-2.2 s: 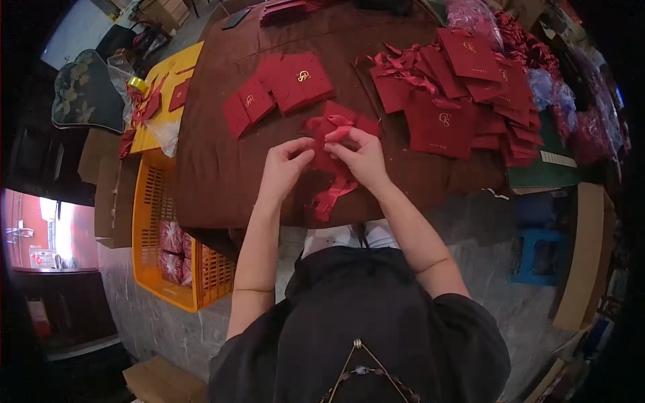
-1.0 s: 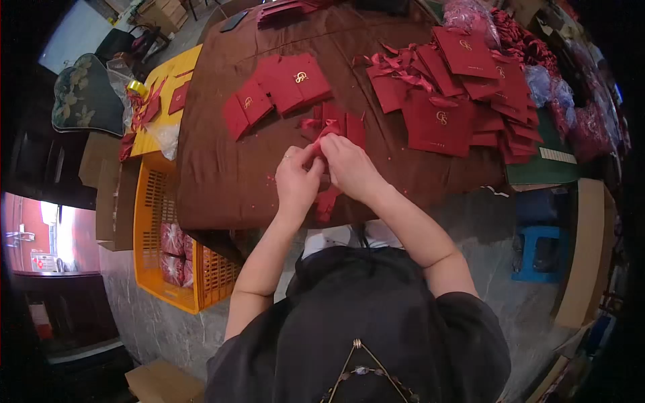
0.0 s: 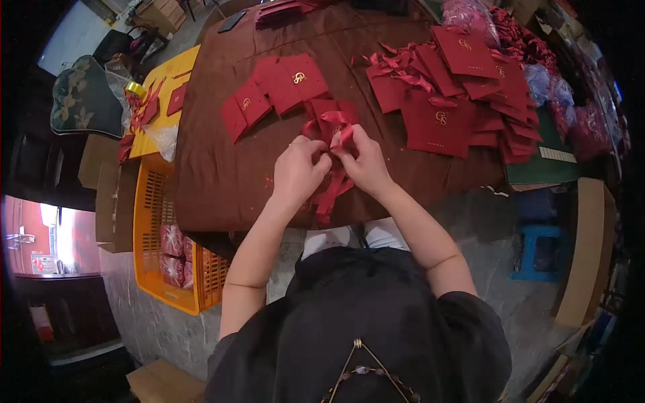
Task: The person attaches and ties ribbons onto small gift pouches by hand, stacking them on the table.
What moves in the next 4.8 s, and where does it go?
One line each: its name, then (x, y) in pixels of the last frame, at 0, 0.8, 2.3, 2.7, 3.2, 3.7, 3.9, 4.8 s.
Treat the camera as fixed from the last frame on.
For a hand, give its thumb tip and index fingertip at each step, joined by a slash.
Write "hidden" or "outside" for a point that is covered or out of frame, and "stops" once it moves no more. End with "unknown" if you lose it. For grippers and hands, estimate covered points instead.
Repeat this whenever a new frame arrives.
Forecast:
red paper gift bag with gold logo: (333, 129) (342, 142) (363, 137) (357, 150) (317, 152) (315, 146) (317, 145) (332, 149)
red satin ribbon: (339, 129) (348, 130) (343, 120) (324, 111) hidden hidden hidden hidden
red satin ribbon: (340, 184) (340, 184) (340, 184) (340, 184) (349, 128) (336, 115) hidden hidden
left hand: (324, 155)/(321, 143) (331, 158)/(330, 153) (241, 126)/(229, 122) (297, 134)/(289, 125) (297, 139)/(286, 129) (294, 133)/(289, 122) (298, 131)/(292, 121) (307, 136)/(307, 127)
right hand: (336, 150)/(341, 142) (351, 174)/(355, 137) (370, 122)/(379, 96) (363, 136)/(359, 106) (349, 108)/(363, 106) (336, 93)/(337, 86) (317, 113)/(317, 109) (322, 121)/(328, 99)

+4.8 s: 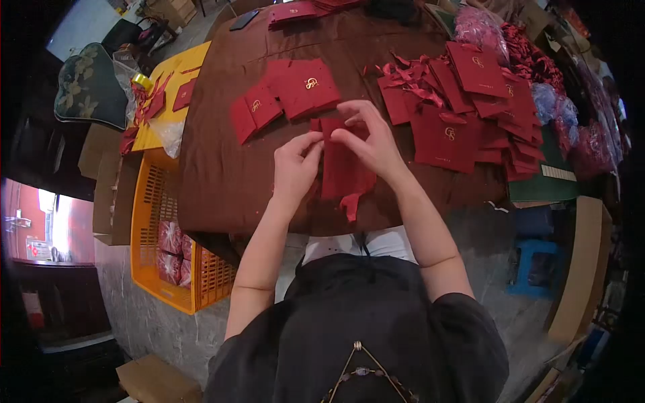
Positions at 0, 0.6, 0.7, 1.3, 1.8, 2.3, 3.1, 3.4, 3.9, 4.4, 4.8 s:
red paper gift bag with gold logo: (344, 159) (338, 165) (337, 165) (351, 146) (344, 144) (351, 149) (352, 146) (354, 146) (356, 144) (357, 143) (351, 142)
red satin ribbon: hidden hidden hidden (305, 119) (306, 119) (313, 132) (318, 135) (320, 133) (320, 130) (321, 128) (318, 132)
red satin ribbon: hidden (339, 141) (336, 142) (348, 131) (346, 157) (342, 140) (348, 152) (348, 151) (358, 149) (353, 157) (360, 151)
left hand: (319, 144)/(320, 135) (307, 148)/(307, 145) (302, 150)/(301, 147) (320, 157)/(306, 149) (322, 154)/(310, 144) (317, 162)/(315, 154) (326, 165)/(326, 159) (322, 163)/(321, 155) (327, 164)/(326, 156) stops
right hand: (337, 131)/(344, 109) (353, 126)/(357, 126) (353, 126)/(356, 125) (370, 113)/(370, 116) (341, 190)/(359, 188) (333, 162)/(333, 159) (337, 164)/(342, 161) (339, 167)/(342, 162) (343, 164)/(347, 161) (339, 168)/(344, 165) (344, 163)/(348, 161)

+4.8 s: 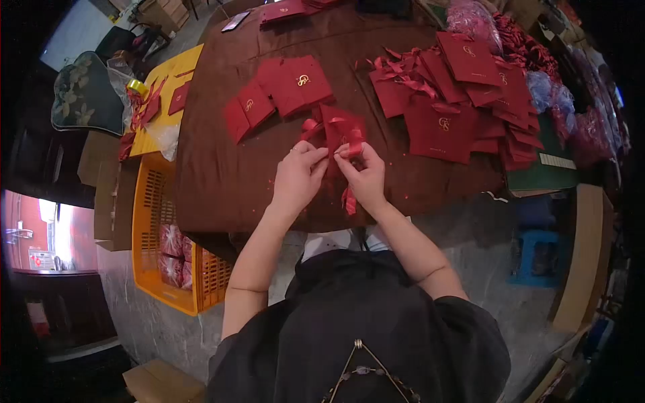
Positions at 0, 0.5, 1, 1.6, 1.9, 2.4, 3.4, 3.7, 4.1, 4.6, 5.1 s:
red paper gift bag with gold logo: (343, 136) (354, 144) (372, 136) (435, 120) (488, 58) (487, 65) (481, 64) stops
red paper gift bag with gold logo: (300, 85) (300, 85) (300, 85) (300, 85) (300, 85) (300, 85) (305, 86) (305, 93) (300, 123) (323, 167) (314, 165)
red satin ribbon: (352, 144) (356, 139) (344, 144) (407, 80) hidden hidden hidden hidden hidden hidden hidden
red satin ribbon: (350, 201) (350, 201) (350, 201) (350, 201) (350, 201) (350, 201) (360, 174) (373, 114) hidden hidden hidden
left hand: (322, 162)/(323, 150) (331, 169)/(330, 165) (317, 144)/(287, 113) (401, 101)/(401, 93) (470, 37)/(462, 36) (474, 45)/(475, 25) (305, 71)/(301, 54) (312, 83)/(317, 62) (278, 101)/(268, 95) (306, 150)/(300, 139) (306, 156)/(298, 135)
right hand: (337, 157)/(341, 155) (384, 136)/(384, 126) (402, 136)/(405, 124) (504, 127)/(505, 123) (507, 85)/(516, 84) (491, 82)/(496, 78) (360, 173)/(362, 168) (383, 133)/(375, 128) (344, 124)/(341, 119) (327, 148)/(326, 142) (321, 145)/(320, 138)

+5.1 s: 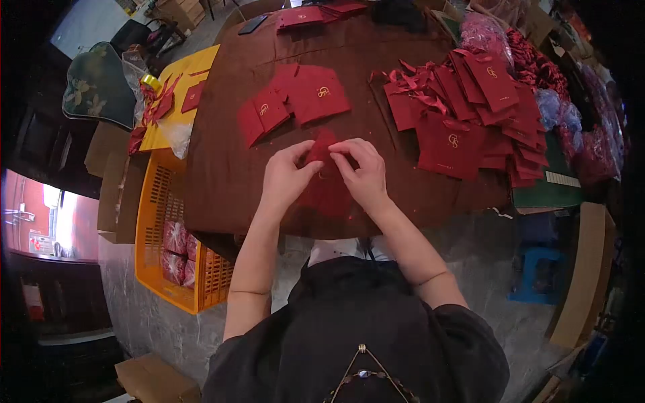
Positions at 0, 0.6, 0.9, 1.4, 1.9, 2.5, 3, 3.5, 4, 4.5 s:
red paper gift bag with gold logo: (326, 173) (329, 160) (327, 161) (332, 193) (347, 185) (335, 170) (331, 174) (338, 168) (337, 157) (336, 147)
red satin ribbon: hidden hidden hidden hidden (322, 148) (334, 144) (343, 155) (334, 154) (330, 144) (329, 141)
left hand: (320, 164)/(313, 143) (329, 173)/(325, 148) (331, 180)/(328, 155) (321, 167)/(326, 158) (283, 151)/(278, 150) (319, 170)/(304, 158) (308, 164)/(298, 158) (312, 166)/(307, 160) (318, 179)/(317, 166) (328, 186)/(327, 169)
right hand: (335, 154)/(335, 147) (338, 159)/(337, 154) (336, 160)/(343, 153) (338, 170)/(350, 156) (359, 146)/(359, 149) (367, 144)/(371, 135) (366, 193)/(367, 186) (350, 176)/(343, 168) (334, 174)/(334, 169) (339, 179)/(337, 173)

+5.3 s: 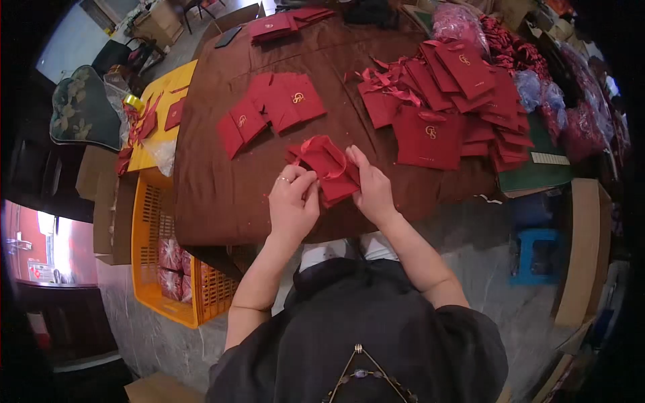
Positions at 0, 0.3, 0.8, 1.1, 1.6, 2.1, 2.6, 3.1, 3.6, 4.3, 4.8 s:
red paper gift bag with gold logo: (329, 169) (369, 161) (415, 206) (414, 211) hidden hidden hidden hidden hidden hidden (385, 129)
red satin ribbon: (329, 155) (317, 183) (395, 186) (392, 180) hidden hidden hidden hidden hidden hidden hidden
large clear plastic bag of ribbons: (584, 131) (584, 131) (584, 131) (584, 131) (584, 129) (581, 134) (579, 137) (578, 140) (578, 145) (588, 134) (578, 131)
bunch of red satin ribbons: hidden hidden hidden hidden hidden hidden hidden hidden (583, 140) (605, 123) hidden
left hand: (315, 183)/(314, 176) (279, 192)/(280, 190) (385, 208)/(385, 191) (379, 199)/(377, 188) (379, 139)/(375, 131) (400, 135)/(397, 128) (409, 123)/(405, 117) (415, 121)/(411, 115) (424, 117)/(419, 111) (428, 113)/(422, 108) (423, 112)/(417, 106)
right hand: (349, 188)/(348, 151) (396, 175)/(394, 154) (430, 220)/(432, 209) (505, 186)/(505, 173) (595, 115)/(602, 108) (589, 147)/(590, 146) (595, 127)/(601, 133) (585, 123)/(590, 130) (591, 135)/(598, 139) unknown

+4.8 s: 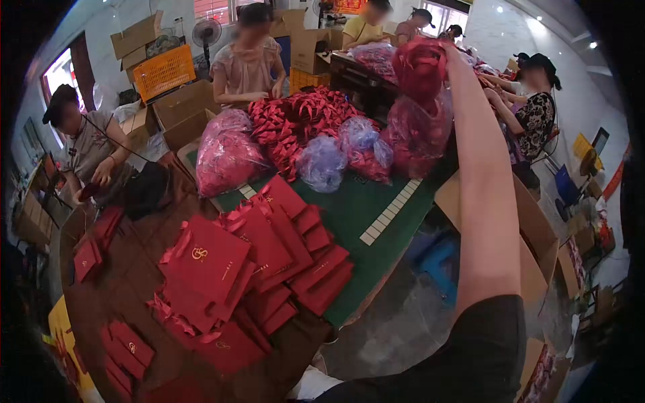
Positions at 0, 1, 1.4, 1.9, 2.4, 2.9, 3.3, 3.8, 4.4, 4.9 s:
red paper gift bag with gold logo: (176, 391) outside outside outside (179, 396) outside outside outside outside outside
bunch of red satin ribbons: (420, 69) (57, 294) (150, 387) (166, 393) stops
loose red satin ribbon: hidden hidden (202, 353) (202, 353) (219, 324) (253, 253) (130, 391) hidden hidden hidden
left hand: (200, 340)/(191, 340) outside outside unknown
right hand: (437, 41)/(425, 39) (58, 251)/(57, 254) (154, 397)/(153, 385) outside/(162, 380) (232, 321)/(228, 317) (233, 245)/(243, 235) (138, 400)/(135, 395) (177, 395)/(169, 384) (150, 402)/(147, 400) outside

